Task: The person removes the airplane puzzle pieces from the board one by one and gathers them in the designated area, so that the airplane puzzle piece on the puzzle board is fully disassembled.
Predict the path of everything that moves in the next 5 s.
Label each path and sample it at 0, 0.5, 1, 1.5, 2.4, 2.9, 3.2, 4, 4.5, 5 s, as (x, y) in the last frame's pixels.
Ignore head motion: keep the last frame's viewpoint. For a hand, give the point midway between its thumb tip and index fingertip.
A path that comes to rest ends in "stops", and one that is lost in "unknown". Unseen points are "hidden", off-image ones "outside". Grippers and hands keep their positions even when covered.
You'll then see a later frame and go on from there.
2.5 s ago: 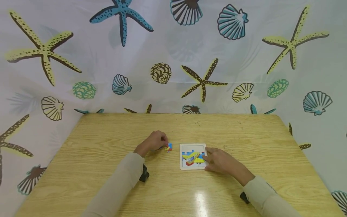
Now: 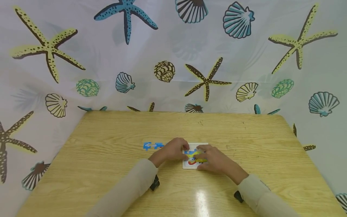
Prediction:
blue and yellow wingtip puzzle piece: (189, 154) (189, 154) (189, 154) (189, 154) (188, 153) (179, 152) (171, 153) (153, 154) (148, 154) (146, 156)
left hand: (178, 150) (179, 151) (179, 151) (179, 150) (177, 146) (169, 145) (162, 145) (146, 146) (142, 147) (141, 148)

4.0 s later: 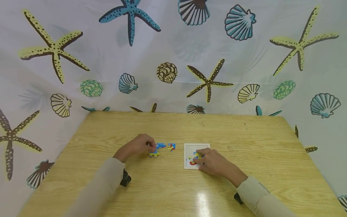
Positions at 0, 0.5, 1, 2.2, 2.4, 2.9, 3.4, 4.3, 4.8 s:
blue and yellow wingtip puzzle piece: (155, 154) (150, 154) stops
left hand: (148, 146) (145, 147) (143, 148) (147, 144) (151, 142) (164, 141) (173, 143) (185, 148) (186, 151)
right hand: (185, 159) (185, 159) (185, 159) (186, 159) (187, 159) (191, 158) stops

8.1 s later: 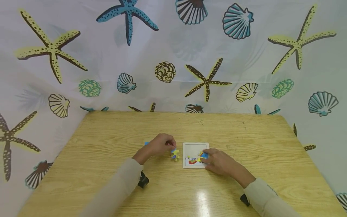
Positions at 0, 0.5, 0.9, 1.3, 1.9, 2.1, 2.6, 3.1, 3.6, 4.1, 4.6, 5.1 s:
yellow airplane body puzzle piece: (175, 154) (163, 154) (159, 155) stops
left hand: (166, 144) (156, 144) (152, 145) (151, 145) (151, 145) (151, 146) (151, 146) (154, 144) (161, 144) (171, 144) (179, 145) (184, 147)

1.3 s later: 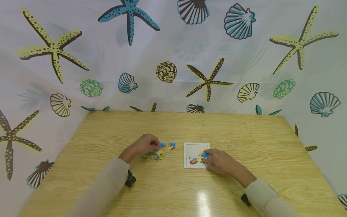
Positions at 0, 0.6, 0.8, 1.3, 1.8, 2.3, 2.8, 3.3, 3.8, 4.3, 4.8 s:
left hand: (152, 144) (152, 145) (152, 146) (152, 146) (155, 144) (162, 144) (172, 144) (180, 145) (185, 147) (190, 149) (192, 152)

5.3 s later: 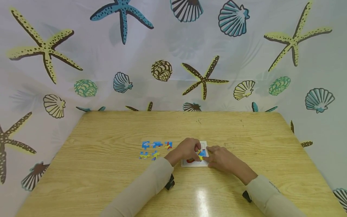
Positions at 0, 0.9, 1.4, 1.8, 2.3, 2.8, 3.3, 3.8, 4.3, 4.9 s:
mostly blue puzzle piece with yellow wing: (202, 153) (202, 153) (202, 153) (198, 154) (189, 153) (180, 154) (171, 155) (167, 156) stops
left hand: (189, 150) (189, 145) (189, 146) (185, 146) (177, 145) (168, 146) (161, 147) (158, 148) (158, 148) (156, 145)

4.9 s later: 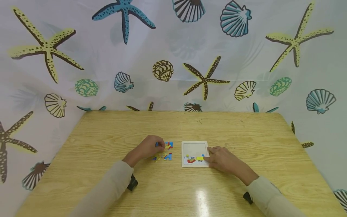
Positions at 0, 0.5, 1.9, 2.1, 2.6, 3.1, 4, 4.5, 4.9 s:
white and red airplane nose puzzle piece: (188, 160) (188, 160) (189, 160) (188, 160) (188, 160) (188, 160) (179, 159) (169, 160) (158, 160)
left hand: (157, 145) (162, 145) (178, 156) (178, 156) (178, 155) (178, 149) (170, 148) (161, 148) (152, 148)

